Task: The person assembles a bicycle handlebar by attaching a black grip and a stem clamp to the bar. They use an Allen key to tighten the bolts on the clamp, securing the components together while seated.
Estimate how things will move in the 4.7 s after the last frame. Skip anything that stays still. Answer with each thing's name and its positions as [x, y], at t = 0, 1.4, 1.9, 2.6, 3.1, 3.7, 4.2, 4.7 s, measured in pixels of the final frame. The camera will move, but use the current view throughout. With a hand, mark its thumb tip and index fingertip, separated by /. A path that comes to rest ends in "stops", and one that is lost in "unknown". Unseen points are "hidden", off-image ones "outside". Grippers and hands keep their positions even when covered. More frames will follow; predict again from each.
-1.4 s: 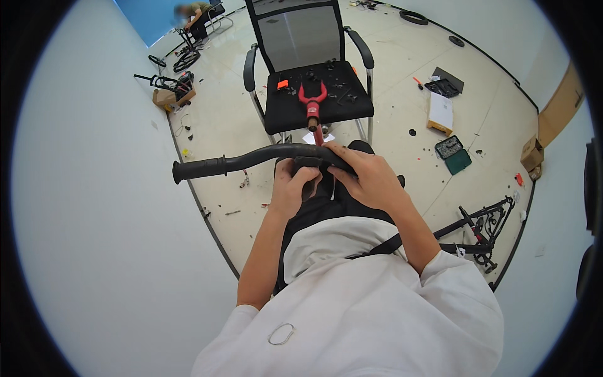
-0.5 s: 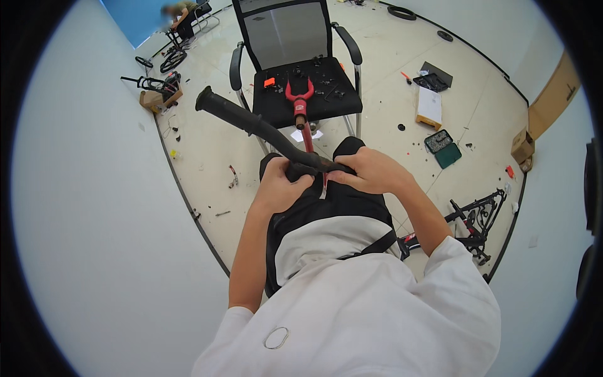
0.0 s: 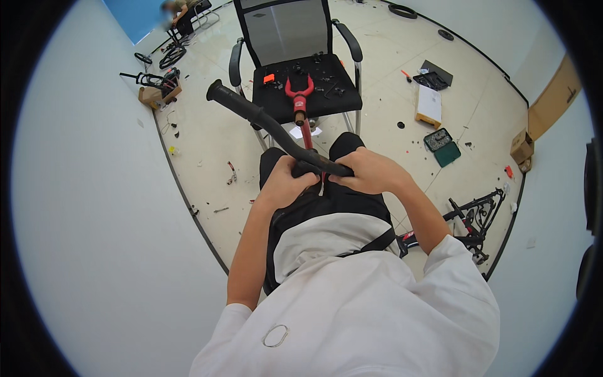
black handlebar with grips: [311, 158] [287, 161] [280, 158] [261, 137] [282, 133] [249, 133] [293, 161] [298, 165]
black bicycle stem: [301, 171] [287, 178] [274, 178] [275, 157] [298, 157] [337, 151] [369, 107] [323, 59]
left hand: [315, 177]/[318, 172] [286, 154]/[287, 157] [268, 150]/[276, 159] [260, 129]/[267, 133] [274, 121]/[292, 126] [253, 112]/[257, 130] [308, 156]/[301, 171] [311, 167]/[303, 177]
right hand: [335, 181]/[341, 177] [355, 154]/[362, 143] [356, 139]/[352, 132] [310, 176]/[304, 169] [305, 176]/[304, 165] [336, 147]/[333, 143] [364, 109]/[365, 93] [324, 73]/[318, 50]

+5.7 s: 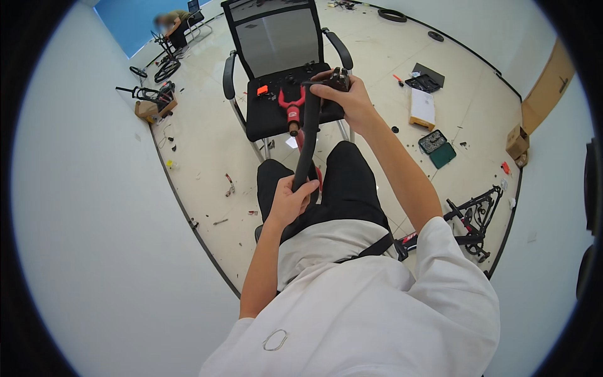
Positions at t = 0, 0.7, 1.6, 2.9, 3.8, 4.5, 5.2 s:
black handlebar with grips: [300, 179] [313, 228] [311, 215] [318, 167] [283, 178] [285, 176] [287, 175]
black bicycle stem: [334, 85] [372, 151] [371, 143] [354, 125] [306, 170] [303, 167] [316, 153]
left hand: [317, 182]/[307, 191] [329, 230]/[315, 235] [326, 221]/[314, 225] [331, 170]/[325, 177] [272, 169]/[287, 164] [283, 177]/[290, 169] [285, 180]/[290, 170]
right hand: [316, 91]/[316, 79] [339, 200]/[345, 146] [335, 162]/[340, 130] [331, 121]/[338, 119] [312, 184]/[308, 161] [306, 179]/[306, 156] [310, 164]/[312, 147]

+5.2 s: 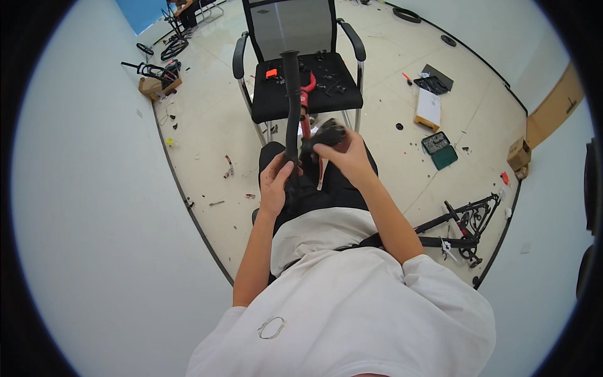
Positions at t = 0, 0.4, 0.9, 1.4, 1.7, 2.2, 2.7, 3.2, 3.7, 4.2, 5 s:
black handlebar with grips: [291, 158] [290, 159] [286, 158] [298, 159] [343, 143] [350, 162] [334, 134] [338, 127] [344, 128] [332, 128] [340, 133]
black bicycle stem: [323, 139] [316, 154] [304, 158] [316, 160] [350, 152] [344, 145] [339, 139] [343, 131] [347, 128] [335, 131] [344, 137]
left hand: [289, 163]/[295, 154] [282, 161]/[291, 153] [290, 162]/[294, 152] [305, 163]/[305, 149] [348, 149]/[340, 136] [361, 159]/[353, 144] [333, 131]/[324, 119] [335, 129]/[327, 119] [308, 149]/[309, 157] [297, 156]/[286, 150] [301, 160]/[293, 150]
right hand: [317, 149]/[319, 132] [309, 164]/[315, 142] [308, 169]/[303, 144] [313, 172]/[313, 149] [336, 161]/[337, 148] [347, 167]/[350, 167] [323, 135]/[331, 134] [325, 128]/[333, 130] [327, 125]/[338, 127] [317, 133]/[327, 134] [324, 140]/[332, 134]

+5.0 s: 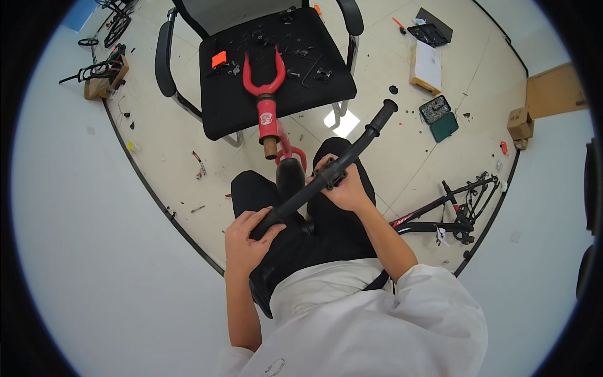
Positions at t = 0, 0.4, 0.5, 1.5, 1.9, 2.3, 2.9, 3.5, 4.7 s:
black handlebar with grips: [331, 173] [360, 178] [369, 187] [362, 169] [325, 179] [314, 191] [312, 194] [317, 194] [278, 191]
black bicycle stem: [335, 178] [361, 182] [372, 191] [366, 175] [334, 185] hidden hidden hidden [313, 183]
black stem clamp faceplate: [323, 74] [323, 74] [323, 74] [350, 155] [326, 179] [308, 199] [311, 203] [317, 194] [274, 193]
left hand: [283, 226]/[269, 210] [297, 153]/[295, 151] [328, 104]/[320, 97] [348, 180]/[338, 130] [332, 194]/[316, 157] [306, 208]/[304, 181] [305, 212]/[303, 192] [293, 209]/[295, 190] [258, 178]/[290, 179]
right hand: [309, 186]/[319, 174] [335, 182]/[348, 176] [345, 190]/[359, 184] [346, 176]/[353, 164] [317, 190]/[318, 172] [305, 198]/[305, 181] [298, 213]/[292, 192] [327, 186]/[310, 189] [303, 196]/[302, 169]

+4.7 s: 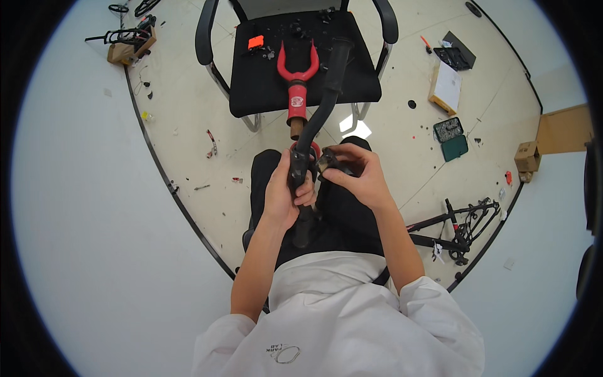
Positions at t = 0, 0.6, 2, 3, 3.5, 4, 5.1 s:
black handlebar with grips: [300, 168] [317, 173] [303, 173] [235, 142] [267, 153] [243, 154] [246, 190]
black bicycle stem: [334, 166] [334, 176] [319, 168] [210, 127] [251, 125] [270, 149] [255, 197]
black stem clamp faceplate: [297, 168] [310, 174] [299, 179] [233, 149] [264, 159] [240, 159] [240, 194]
left hand: [283, 152]/[313, 159] [305, 168]/[314, 161] [310, 188]/[307, 171] [251, 148]/[229, 125] [278, 165]/[264, 131] [220, 149]/[257, 138] [247, 195]/[247, 179]
right hand: [324, 176]/[326, 151] [319, 183]/[316, 161] [319, 184]/[323, 160] [318, 156]/[307, 144] [315, 95]/[307, 69] [275, 153]/[264, 130] [333, 122]/[334, 120]

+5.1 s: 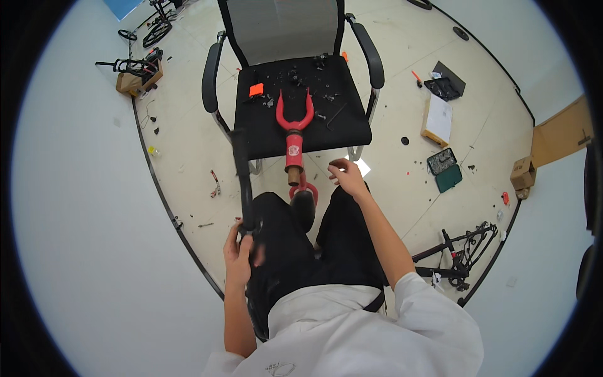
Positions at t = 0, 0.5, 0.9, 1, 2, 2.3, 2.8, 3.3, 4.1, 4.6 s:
black handlebar with grips: [250, 231] [238, 256] [240, 244] [243, 242] [234, 246] [230, 218] [251, 219] [271, 285] [278, 300] [282, 307]
black bicycle stem: [257, 238] [247, 248] [250, 237] [252, 235] [244, 238] [238, 217] [239, 241] [242, 279] [249, 293] [251, 298]
black stem clamp faceplate: [244, 234] [235, 259] [237, 247] [240, 245] [232, 248] [228, 221] [250, 220] [268, 291] [275, 305] [278, 312]
small metal bolt: hidden hidden hidden hidden [336, 102] [347, 96] [277, 215] [288, 289] [292, 301] [297, 308]
left hand: [251, 235]/[251, 221] [237, 260]/[239, 248] [239, 245]/[242, 235] [241, 244]/[245, 234] [232, 248]/[235, 239] [230, 220]/[233, 214] [252, 225]/[248, 211] [280, 291]/[255, 273] [288, 307]/[266, 292] [292, 315]/[265, 298]
right hand: [329, 167]/[330, 165] [320, 116]/[325, 111] [330, 122]/[335, 120] [330, 122]/[334, 120] [336, 103]/[338, 99] [345, 97]/[348, 97] [284, 222]/[279, 212] [292, 292]/[291, 284] [297, 311]/[301, 306] [298, 312]/[300, 311]

